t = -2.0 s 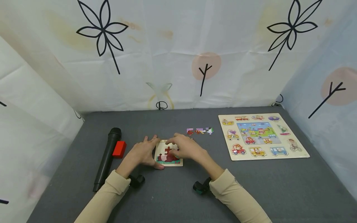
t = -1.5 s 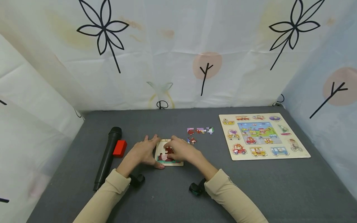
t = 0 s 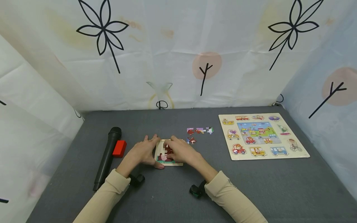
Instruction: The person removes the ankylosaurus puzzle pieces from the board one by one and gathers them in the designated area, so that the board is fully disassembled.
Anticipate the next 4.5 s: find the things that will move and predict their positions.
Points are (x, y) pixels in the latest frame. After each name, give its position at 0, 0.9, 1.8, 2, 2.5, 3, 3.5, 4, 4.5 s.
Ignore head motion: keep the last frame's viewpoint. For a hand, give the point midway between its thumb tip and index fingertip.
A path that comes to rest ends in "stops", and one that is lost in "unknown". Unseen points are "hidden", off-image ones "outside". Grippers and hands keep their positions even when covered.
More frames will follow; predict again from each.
dark red puzzle piece: (168, 150) (168, 150) (184, 146) (193, 143) (202, 142) stops
right hand: (164, 154) (165, 154) (181, 147) (191, 144) (200, 142) (199, 141) (200, 141) (191, 141) (175, 150)

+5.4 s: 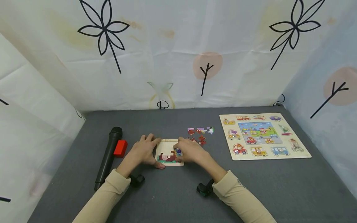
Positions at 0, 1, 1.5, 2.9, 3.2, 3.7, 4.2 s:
blue and purple puzzle piece: (177, 152) (178, 151) (177, 151) (198, 142) (210, 139) (213, 140) (213, 140)
right hand: (173, 156) (173, 156) (174, 155) (195, 144) (206, 142) (210, 141) (210, 141)

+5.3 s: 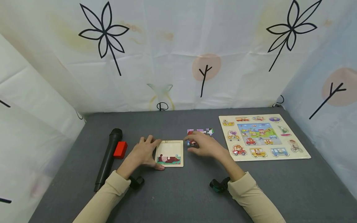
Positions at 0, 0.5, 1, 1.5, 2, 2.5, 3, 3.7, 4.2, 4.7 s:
red, pink and green corner puzzle piece: (161, 159) (161, 159) (161, 159) (159, 159) (159, 160) (160, 160) (159, 160) (160, 159) (171, 154) (187, 152)
right hand: (185, 146) (168, 150) (157, 159) (157, 161) (161, 163) (159, 163) (158, 160) (157, 161) (169, 155) (185, 153)

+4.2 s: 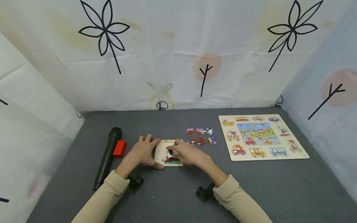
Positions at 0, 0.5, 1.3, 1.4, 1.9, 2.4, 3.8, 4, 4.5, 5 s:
red, pink and green corner puzzle piece: (171, 154) (187, 151) (191, 152) stops
right hand: (169, 155) (185, 152) (188, 154) (189, 154) (189, 154) (186, 153) (167, 166) (167, 165) stops

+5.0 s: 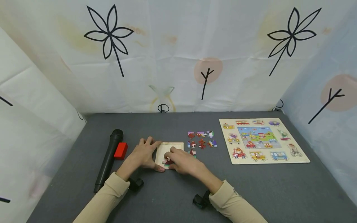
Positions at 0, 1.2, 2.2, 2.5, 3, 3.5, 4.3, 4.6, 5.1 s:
red puzzle piece with green edge: (168, 162) (184, 154) (203, 153) stops
right hand: (166, 165) (182, 156) (201, 155) (201, 155) (195, 154) (183, 158) (173, 165) stops

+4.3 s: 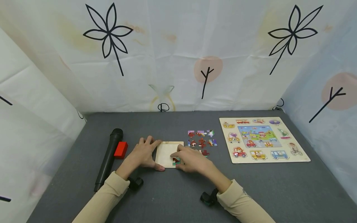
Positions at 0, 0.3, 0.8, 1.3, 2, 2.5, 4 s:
teal and red corner puzzle piece: (176, 161) (176, 161) (176, 161) (176, 161) (185, 158) (202, 153) (215, 152)
right hand: (173, 164) (174, 165) (174, 166) (174, 165) (182, 161) (199, 155) (212, 154)

